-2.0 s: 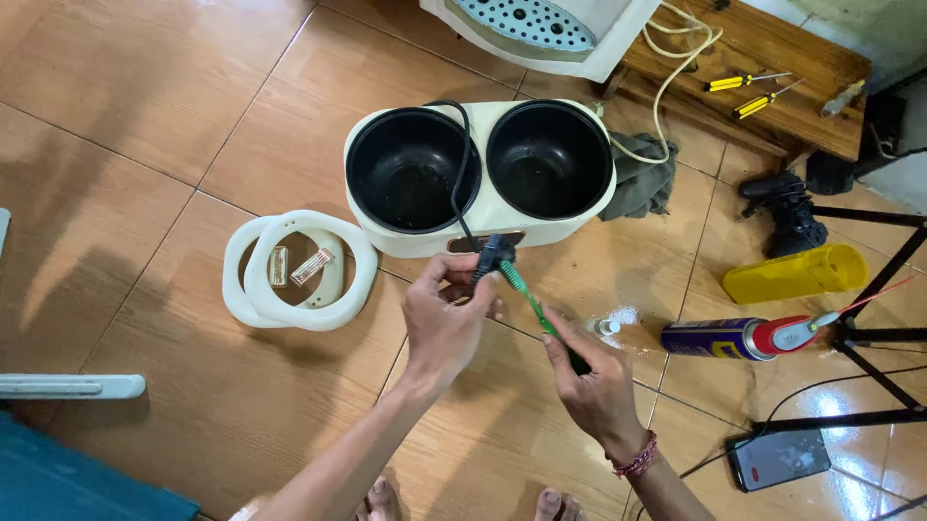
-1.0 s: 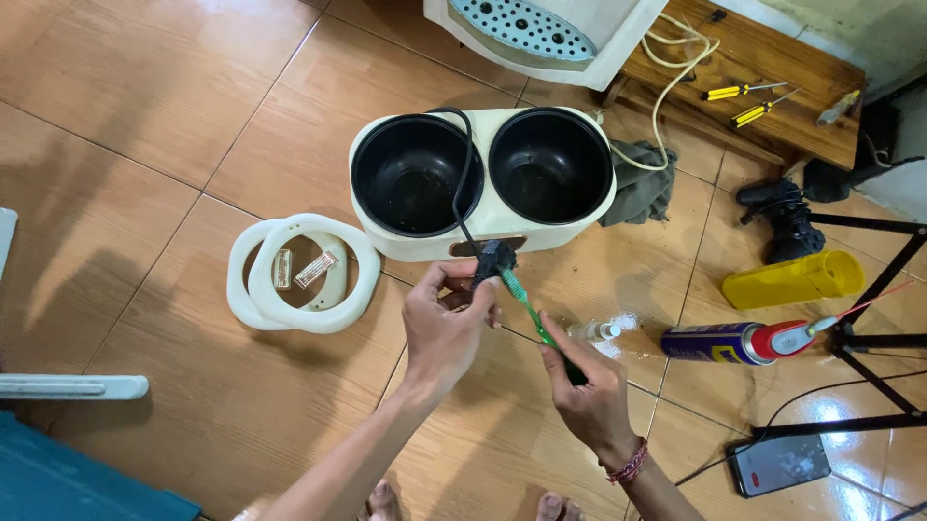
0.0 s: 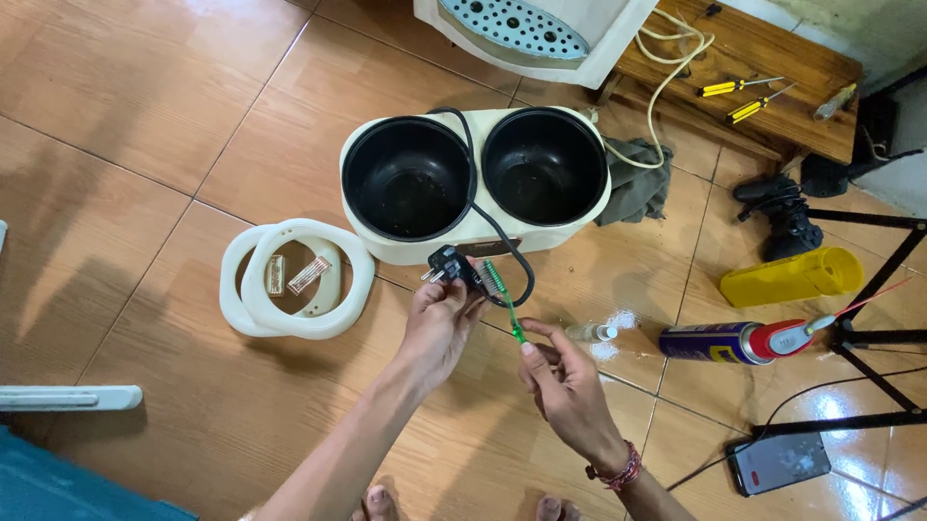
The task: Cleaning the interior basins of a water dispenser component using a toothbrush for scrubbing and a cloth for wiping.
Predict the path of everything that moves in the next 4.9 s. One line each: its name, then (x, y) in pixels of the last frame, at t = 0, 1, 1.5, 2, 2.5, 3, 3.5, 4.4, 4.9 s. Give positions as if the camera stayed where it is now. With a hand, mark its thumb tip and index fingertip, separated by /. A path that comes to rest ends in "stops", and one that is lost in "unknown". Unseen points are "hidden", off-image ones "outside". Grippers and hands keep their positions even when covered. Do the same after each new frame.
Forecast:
green toothbrush: (514, 321) (510, 335) (555, 311) (565, 321) (572, 315) (583, 305) (569, 319) (568, 315) (567, 310)
black power plug with cord: (449, 265) (460, 262) (491, 267) (504, 307) (509, 298) (503, 296) (500, 297) (497, 301) (493, 294)
left hand: (463, 282)/(472, 274) (471, 280)/(474, 259) (483, 291)/(475, 272) (488, 307)/(496, 318) (492, 302)/(495, 314) (480, 297)/(481, 302) (480, 297)/(481, 299) (483, 300)/(481, 299) (476, 293)/(476, 299)
right hand: (526, 351)/(515, 325) (531, 362)/(519, 355) (566, 343)/(556, 327) (584, 339)/(569, 321) (591, 327)/(576, 312) (591, 324)/(586, 303) (585, 334)/(574, 314) (582, 330)/(569, 313) (576, 327)/(566, 306)

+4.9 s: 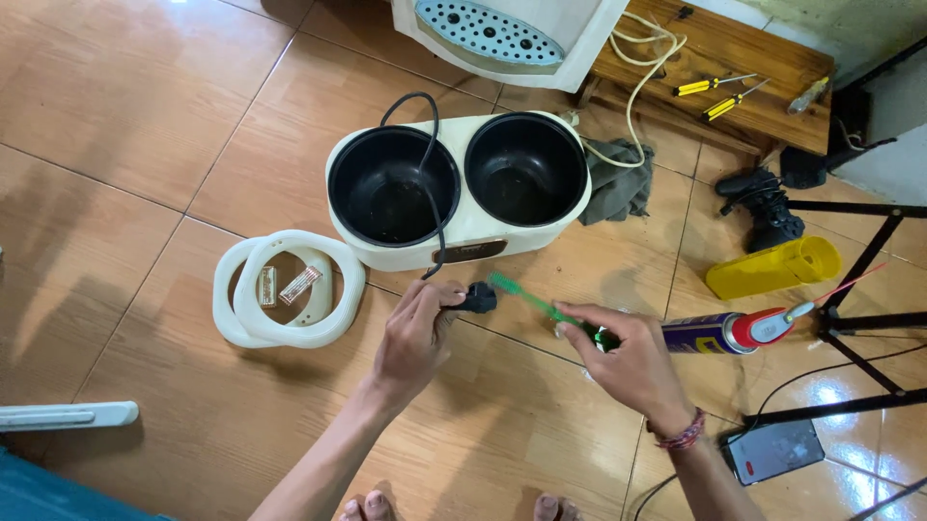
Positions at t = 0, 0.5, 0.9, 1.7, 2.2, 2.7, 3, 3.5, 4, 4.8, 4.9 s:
green toothbrush: (553, 311) (546, 317) (549, 301) (551, 282) (542, 299) (541, 290) (499, 333) (535, 292) (539, 304) (517, 320) (531, 309)
black power plug with cord: (478, 298) (482, 300) (476, 273) (477, 277) (471, 270) (471, 261) (444, 255) (452, 271) (448, 275) (459, 292) (463, 290)
left hand: (461, 298)/(461, 303) (470, 306)/(474, 292) (476, 282)/(465, 274) (476, 296)/(459, 288) (466, 283)/(452, 281) (464, 280)/(471, 259) (444, 273)/(452, 254) (457, 288)/(460, 249) (433, 276)/(462, 254) (435, 283)/(471, 268) (435, 288)/(469, 278)
right hand: (563, 327)/(552, 307) (559, 331)/(547, 313) (555, 320)/(549, 296) (554, 310)/(548, 292) (544, 326)/(535, 307) (544, 320)/(526, 304) (510, 360)/(495, 347) (537, 319)/(525, 308) (544, 329)/(530, 315) (529, 334)/(518, 321) (540, 322)/(531, 307)

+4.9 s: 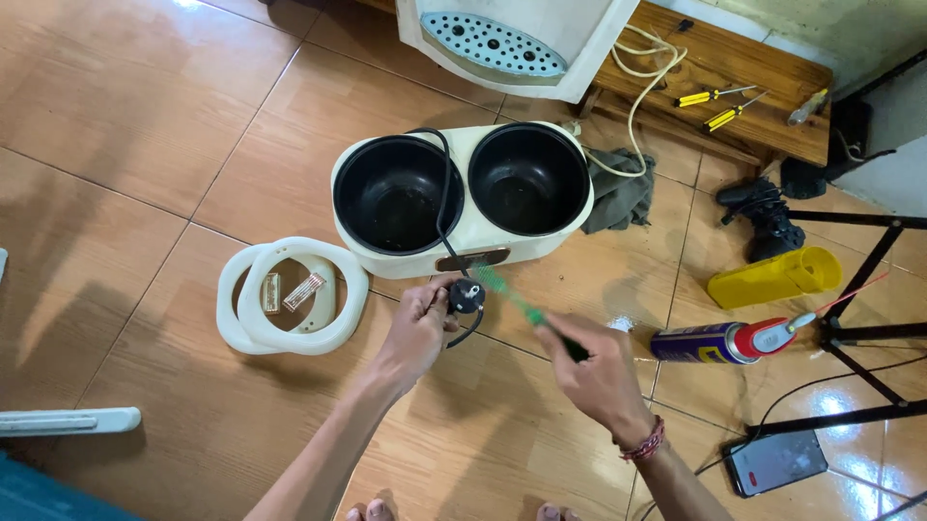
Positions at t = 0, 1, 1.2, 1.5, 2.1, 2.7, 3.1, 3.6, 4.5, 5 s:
green toothbrush: (532, 314) (516, 320) (527, 304) (511, 323) (529, 322) (538, 300) (538, 298) (517, 323) (520, 325) (530, 320)
black power plug with cord: (465, 295) (461, 291) (457, 291) (462, 277) (463, 276) (468, 274) (480, 296) (462, 307) (445, 313) (451, 305)
left hand: (437, 293)/(471, 283) (441, 288)/(469, 276) (438, 287)/(466, 277) (444, 278)/(469, 264) (447, 274)/(471, 269) (459, 288)/(463, 261) (475, 316)/(476, 256) (489, 320)/(466, 279) (465, 316)/(450, 275) (470, 320)/(461, 285)
right hand: (541, 327)/(532, 312) (522, 342)/(513, 328) (529, 328)/(520, 311) (518, 345)/(511, 324) (531, 343)/(521, 327) (540, 325)/(529, 311) (544, 326)/(523, 314) (530, 341)/(504, 341) (534, 346)/(525, 334) (543, 334)/(534, 319)

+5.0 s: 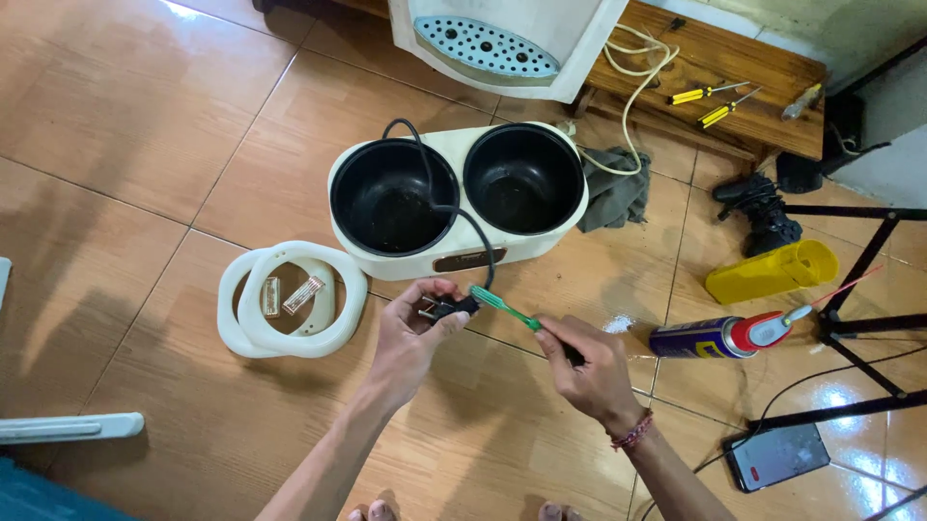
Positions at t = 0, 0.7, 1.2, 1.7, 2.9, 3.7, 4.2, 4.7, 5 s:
green toothbrush: (527, 321) (500, 333) (498, 326) (501, 333) (510, 289) (476, 339) (515, 250) (454, 325) (438, 320)
black power plug with cord: (448, 307) (439, 302) (436, 307) (441, 305) (416, 341) (404, 338) (419, 358) (392, 328) (384, 330)
left hand: (467, 322)/(457, 288) (455, 318)/(449, 291) (465, 317)/(459, 292) (447, 320)/(458, 293) (437, 338)/(439, 327) (421, 322)/(425, 331) (444, 353)/(429, 365) (406, 308)/(417, 304) (395, 319)/(409, 328)
right hand: (539, 335)/(530, 320) (515, 354)/(488, 363) (512, 348)/(485, 357) (517, 350)/(488, 362) (518, 301)/(518, 286) (490, 348)/(477, 338) (522, 270)/(518, 260) (466, 334)/(454, 331) (452, 325)/(443, 323)

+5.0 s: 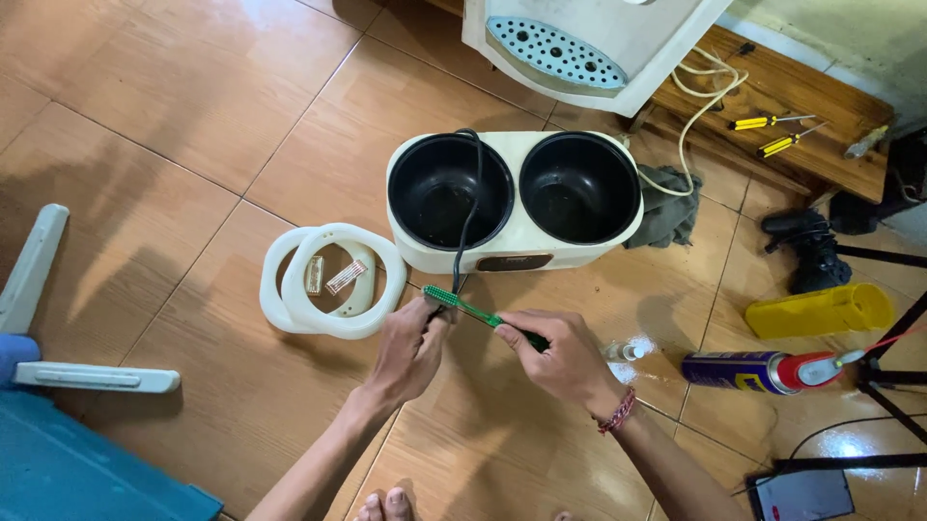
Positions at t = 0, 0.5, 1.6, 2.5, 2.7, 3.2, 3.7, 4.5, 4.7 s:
green toothbrush: (488, 318) (498, 321) (503, 316) (537, 233) (523, 266) (494, 299) (549, 215) (540, 270) (541, 273)
black power plug with cord: (432, 321) (431, 335) (448, 350) (431, 350) (438, 358) (448, 357) (467, 368) (422, 360) (422, 360)
left hand: (444, 312)/(455, 323) (456, 317)/(455, 334) (451, 306)/(469, 309) (430, 315)/(448, 325) (427, 312)/(442, 322) (422, 319)/(437, 324) (462, 339)/(474, 354) (416, 253)/(393, 210) (427, 240)/(415, 198)
right hand: (503, 325)/(492, 322) (513, 325)/(502, 323) (517, 325)/(509, 321) (545, 251)/(545, 241) (531, 287)/(524, 284) (505, 305)/(501, 304) (557, 232)/(554, 229) (551, 292)/(548, 264) (555, 295)/(550, 270)

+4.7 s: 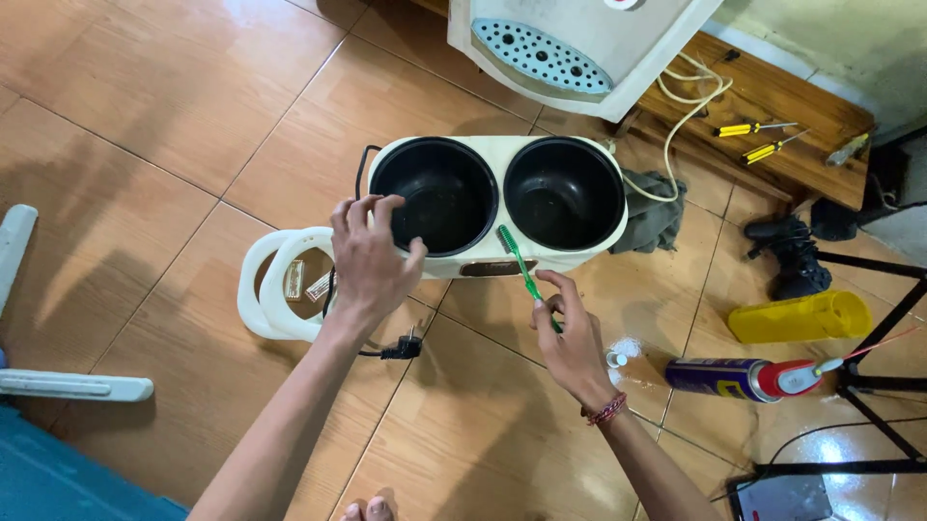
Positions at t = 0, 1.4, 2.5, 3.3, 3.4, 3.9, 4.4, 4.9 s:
green toothbrush: (529, 279) (499, 239) (599, 325) (659, 369) (632, 351) (462, 314) (545, 309) (526, 311)
white appliance with two black basins: (498, 204) (496, 227) (501, 236) stops
small clear spray bottle: (613, 359) (613, 359) (613, 359) (655, 353) (622, 342) (424, 309) (416, 258) (394, 248)
left hand: (414, 244)/(402, 201) (470, 326)/(423, 196) (551, 349)/(559, 332) (617, 336)/(631, 297) (587, 315)/(596, 274) (394, 256)/(440, 257) (435, 239)/(415, 287) (410, 231)/(388, 276)
right hand: (542, 302)/(537, 276) (519, 270)/(500, 242) (609, 360)/(602, 329) (662, 413)/(665, 379) (636, 395)/(634, 361) (429, 370)/(445, 323) (535, 359)/(538, 333) (515, 360)/(519, 329)

